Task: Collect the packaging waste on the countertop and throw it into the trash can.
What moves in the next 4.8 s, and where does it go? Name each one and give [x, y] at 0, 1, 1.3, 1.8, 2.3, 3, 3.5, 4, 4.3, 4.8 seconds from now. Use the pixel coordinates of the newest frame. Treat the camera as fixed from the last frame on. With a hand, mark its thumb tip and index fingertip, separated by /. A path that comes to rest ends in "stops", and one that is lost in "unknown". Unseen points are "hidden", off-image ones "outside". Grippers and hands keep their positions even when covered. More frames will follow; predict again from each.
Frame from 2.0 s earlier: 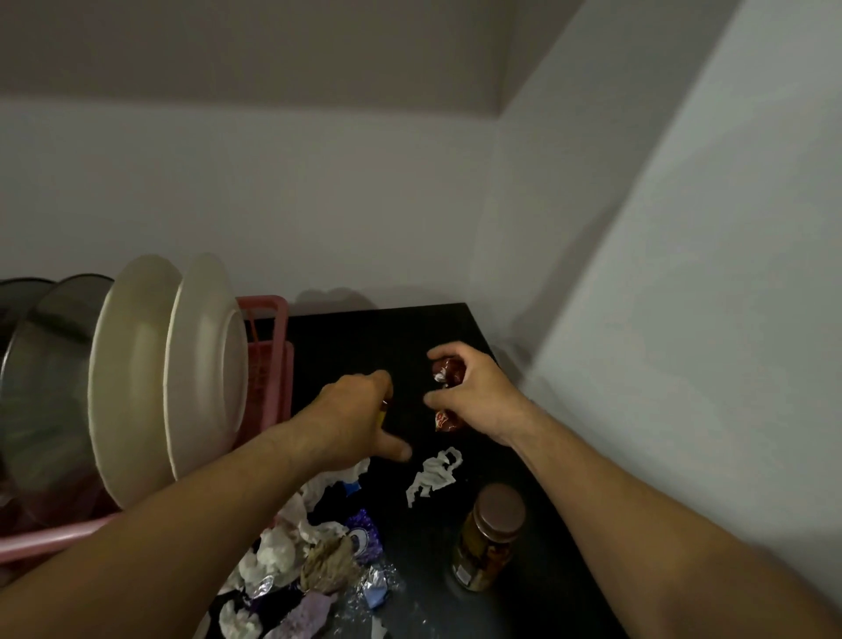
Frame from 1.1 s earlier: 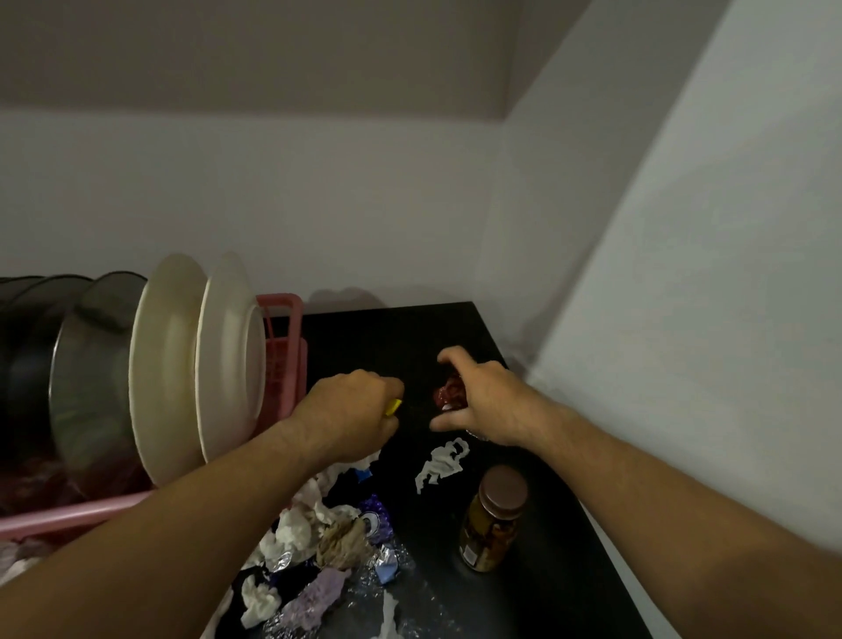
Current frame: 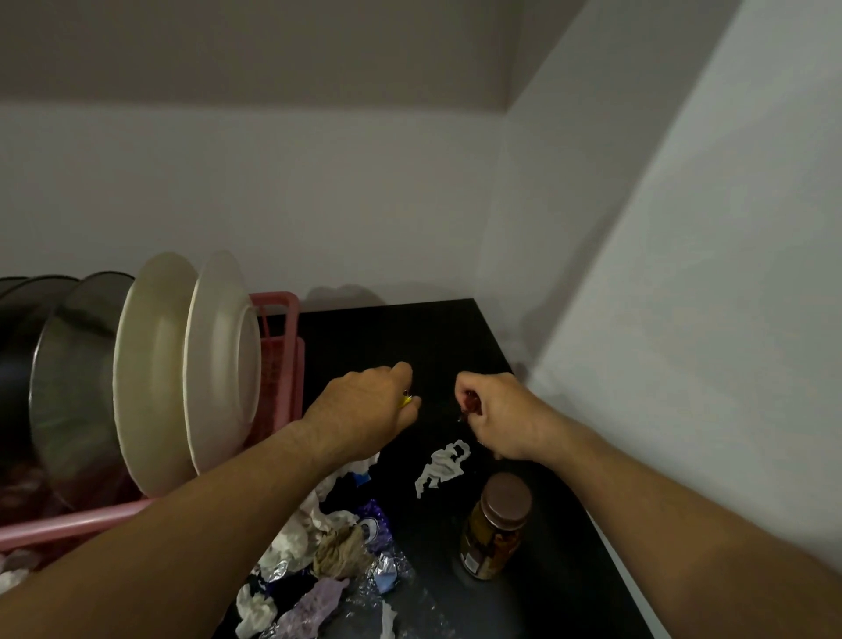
dark red snack wrapper: [470, 402] [459, 425] [456, 432] [470, 372] [461, 345] [447, 366] [469, 352] [487, 360] [482, 356] [458, 344]
yellow wrapper: [408, 399] [387, 414] hidden hidden hidden hidden [359, 347] [383, 375] [377, 378] [365, 386]
torn white tissue scrap: [443, 466] [429, 464] [445, 435] [455, 378] [447, 343] [430, 366] [455, 349] [476, 356] [470, 351] [440, 333]
white tissue with blue scrap: [360, 468] [360, 468] [361, 462] [379, 422] [364, 404] [339, 426] [364, 350] [387, 370] [383, 385] [365, 378]
left hand: [424, 396]/[411, 385] [395, 417]/[387, 411] [351, 438]/[353, 423] [365, 443]/[365, 421] [357, 352]/[379, 359] [351, 365]/[365, 372] [362, 362]/[355, 360] [383, 406]/[378, 379] [370, 411]/[368, 394] [367, 395]/[362, 382]
right hand: [470, 417]/[459, 416] [422, 473]/[438, 458] [440, 445]/[445, 440] [450, 383]/[449, 388] [417, 371]/[441, 361] [419, 396]/[425, 384] [444, 380]/[448, 367] [463, 385]/[469, 375] [455, 376]/[462, 366] [413, 360]/[433, 360]

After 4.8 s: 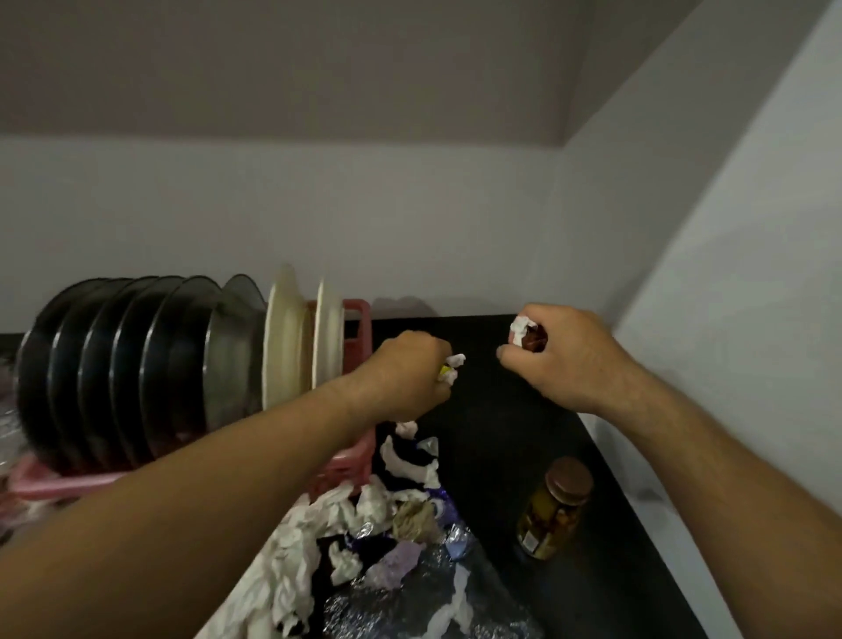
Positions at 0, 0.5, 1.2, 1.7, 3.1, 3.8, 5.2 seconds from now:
dark red snack wrapper: [534, 339] [400, 556] outside outside hidden hidden hidden
yellow wrapper: [446, 374] [193, 545] outside outside hidden hidden hidden
torn white tissue scrap: [521, 328] [389, 534] outside outside hidden hidden hidden
white tissue with blue scrap: [454, 364] [193, 547] outside outside hidden hidden hidden
left hand: [448, 382]/[443, 371] [194, 570]/[228, 530] outside outside outside outside [419, 419]/[428, 405]
right hand: [494, 351]/[513, 351] [232, 623]/outside outside outside outside outside [499, 387]/[496, 384]

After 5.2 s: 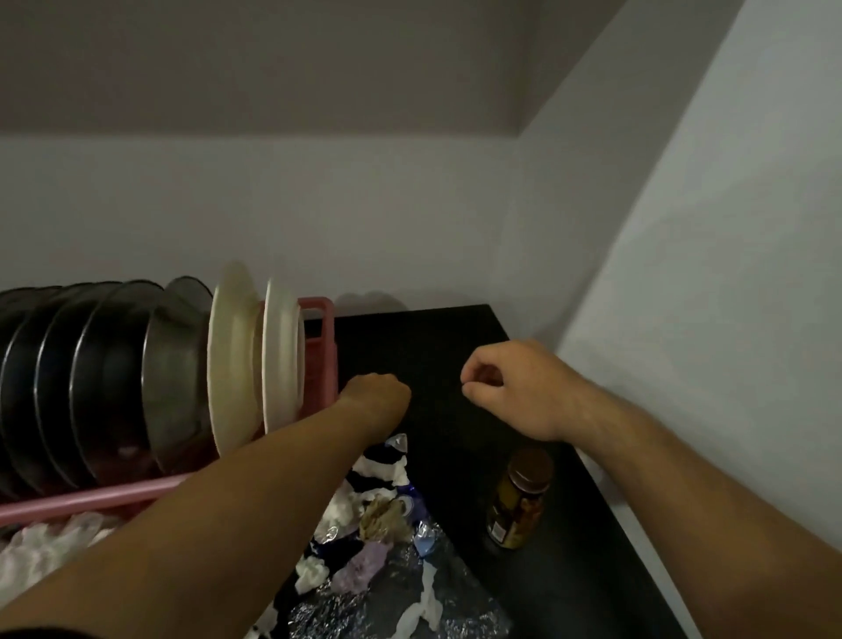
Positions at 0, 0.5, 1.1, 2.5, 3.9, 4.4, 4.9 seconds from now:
crumpled brown paper: [384, 519] [384, 519] [384, 519] [384, 519] [373, 475] [272, 592] hidden
left hand: [383, 421]/[393, 405] [378, 420]/[377, 410] [407, 434]/[403, 423] [391, 398]/[358, 426] [281, 505]/[229, 527] [107, 571]/[91, 612] outside
right hand: [457, 386]/[453, 383] [452, 389]/[444, 381] [441, 397]/[437, 389] [388, 459]/[389, 465] [334, 482]/[357, 476] [271, 605]/[227, 615] outside

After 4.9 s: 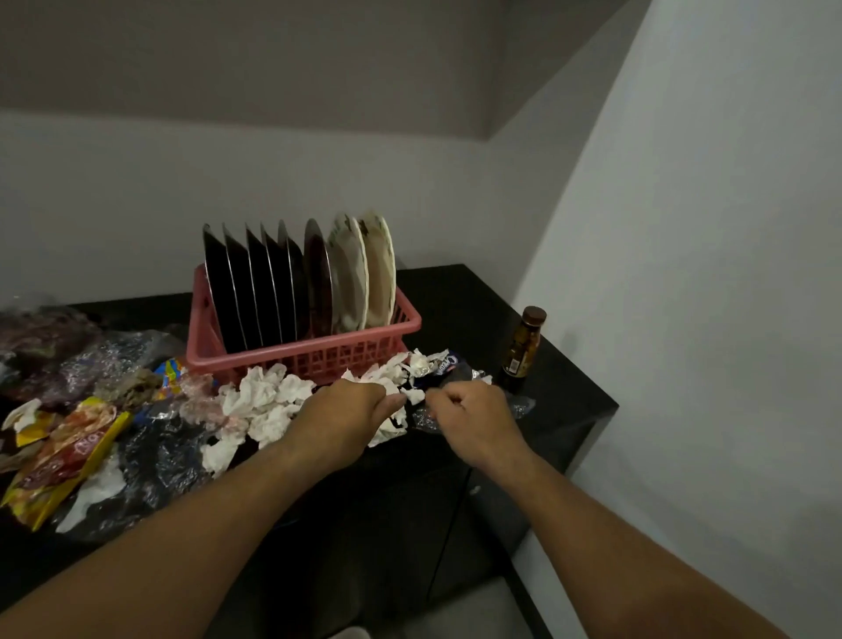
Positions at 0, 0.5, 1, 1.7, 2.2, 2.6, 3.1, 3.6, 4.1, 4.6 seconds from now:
left hand: [402, 391]/[370, 423] [370, 505]/[331, 555] outside outside [363, 635]/outside [458, 508]/[455, 518] [475, 393]/[469, 404] [494, 395]/[488, 385] [496, 394]/[481, 393] [460, 349]/[472, 343]
right hand: [427, 387]/[433, 425] [382, 491]/[401, 537] outside outside [390, 620]/[383, 618] [492, 501]/[486, 497] [515, 397]/[514, 397] [534, 344]/[548, 329] [511, 348]/[520, 326] [520, 337]/[529, 313]

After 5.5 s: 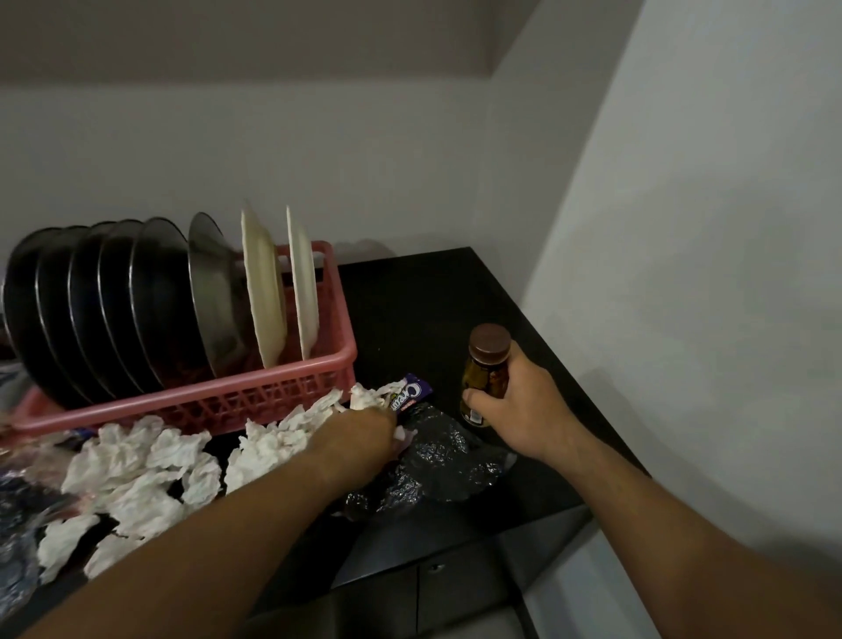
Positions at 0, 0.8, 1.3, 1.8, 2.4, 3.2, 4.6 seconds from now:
brown bottle: [484, 375] [445, 419] [336, 574] outside outside outside hidden
left hand: [409, 429]/[388, 426] [350, 433]/[368, 422] [270, 534]/[227, 590] outside outside outside [284, 523]/[291, 520]
right hand: [460, 396]/[474, 351] [409, 436]/[422, 383] [284, 615]/[293, 533] outside outside outside [363, 527]/[377, 500]

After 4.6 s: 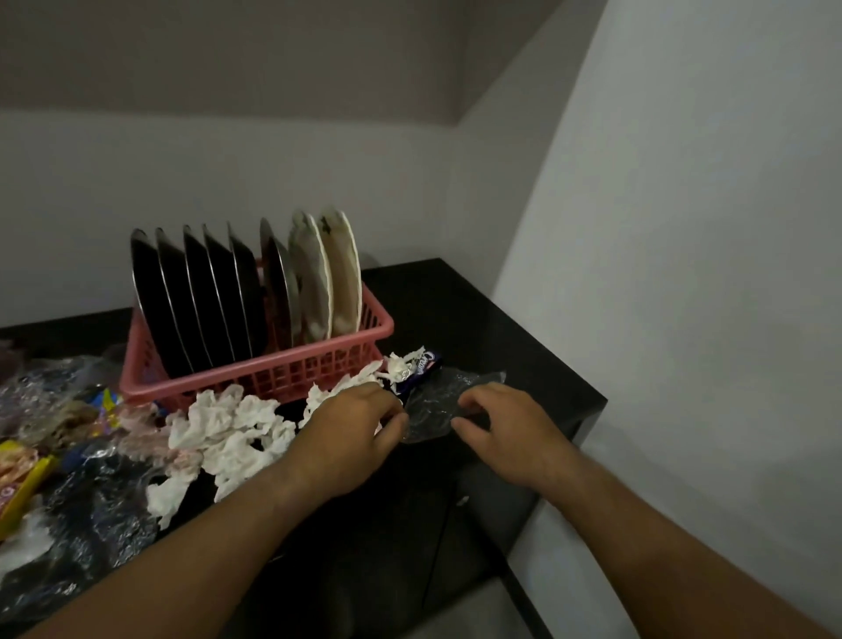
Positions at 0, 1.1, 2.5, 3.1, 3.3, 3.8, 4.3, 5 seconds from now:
clear plastic film: [443, 399] [464, 404] [495, 346] hidden hidden hidden hidden hidden
purple cookie wrapper: [418, 372] [422, 369] [431, 320] [386, 393] [370, 421] hidden hidden hidden
crumpled white tissue: [404, 365] [404, 365] [404, 365] [404, 365] [404, 365] [404, 365] [418, 364] [425, 345]
left hand: [405, 413]/[404, 417] [424, 355]/[423, 348] [443, 300]/[447, 286] [423, 341]/[428, 335] [408, 345]/[409, 331] [415, 365]/[420, 346] [420, 364]/[405, 356] [434, 346]/[432, 339]
right hand: [450, 419]/[452, 405] [459, 393]/[448, 369] [488, 359]/[482, 343] [467, 333]/[482, 361] [459, 351]/[463, 372] [449, 359]/[447, 368] [458, 355]/[458, 360] [458, 353]/[458, 351]

